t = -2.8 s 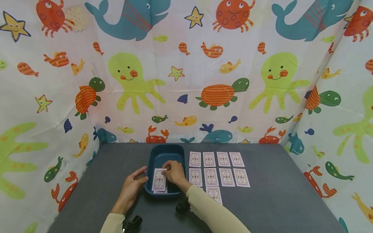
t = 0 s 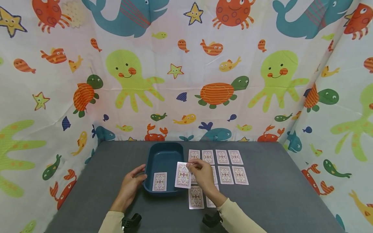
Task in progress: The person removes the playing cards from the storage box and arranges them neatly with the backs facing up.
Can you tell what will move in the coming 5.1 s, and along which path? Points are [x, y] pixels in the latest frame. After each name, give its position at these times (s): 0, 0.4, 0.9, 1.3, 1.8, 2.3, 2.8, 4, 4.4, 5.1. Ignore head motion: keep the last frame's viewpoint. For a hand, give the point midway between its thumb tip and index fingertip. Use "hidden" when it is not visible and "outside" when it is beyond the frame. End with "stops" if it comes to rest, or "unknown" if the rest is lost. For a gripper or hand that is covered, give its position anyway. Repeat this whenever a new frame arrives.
playing card with pink patterned back: [184, 175] [194, 178] [205, 180] [214, 184] [223, 188] [229, 192] stops
right hand: [189, 163] [198, 166] [209, 168] [217, 171] [225, 176] [231, 180] [232, 182] [234, 174] [225, 168] [204, 160]

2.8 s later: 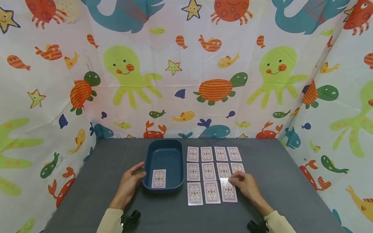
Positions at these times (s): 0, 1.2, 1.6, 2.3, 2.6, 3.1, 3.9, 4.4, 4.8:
right hand: [231, 179] [232, 171] [224, 165] [203, 157] [193, 157] [179, 159] [163, 160] [159, 163] [160, 166]

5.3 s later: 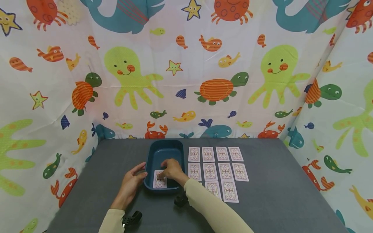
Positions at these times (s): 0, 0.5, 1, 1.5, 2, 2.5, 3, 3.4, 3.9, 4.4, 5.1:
playing card with pink patterned back: [160, 179] [160, 179] [160, 179] [159, 176] [158, 170] [157, 164] [159, 163] [167, 166] [178, 169] [191, 172] [209, 175]
right hand: [162, 171] [164, 175] [164, 174] [163, 166] [164, 160] [165, 155] [167, 153] [176, 156] [185, 158] [197, 161] [214, 163]

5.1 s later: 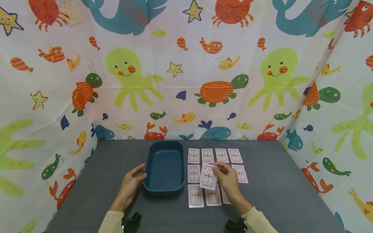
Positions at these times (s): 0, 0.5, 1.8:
playing card with pink patterned back: [209, 177] [220, 181] [245, 190]
right hand: [214, 165] [225, 169] [248, 178]

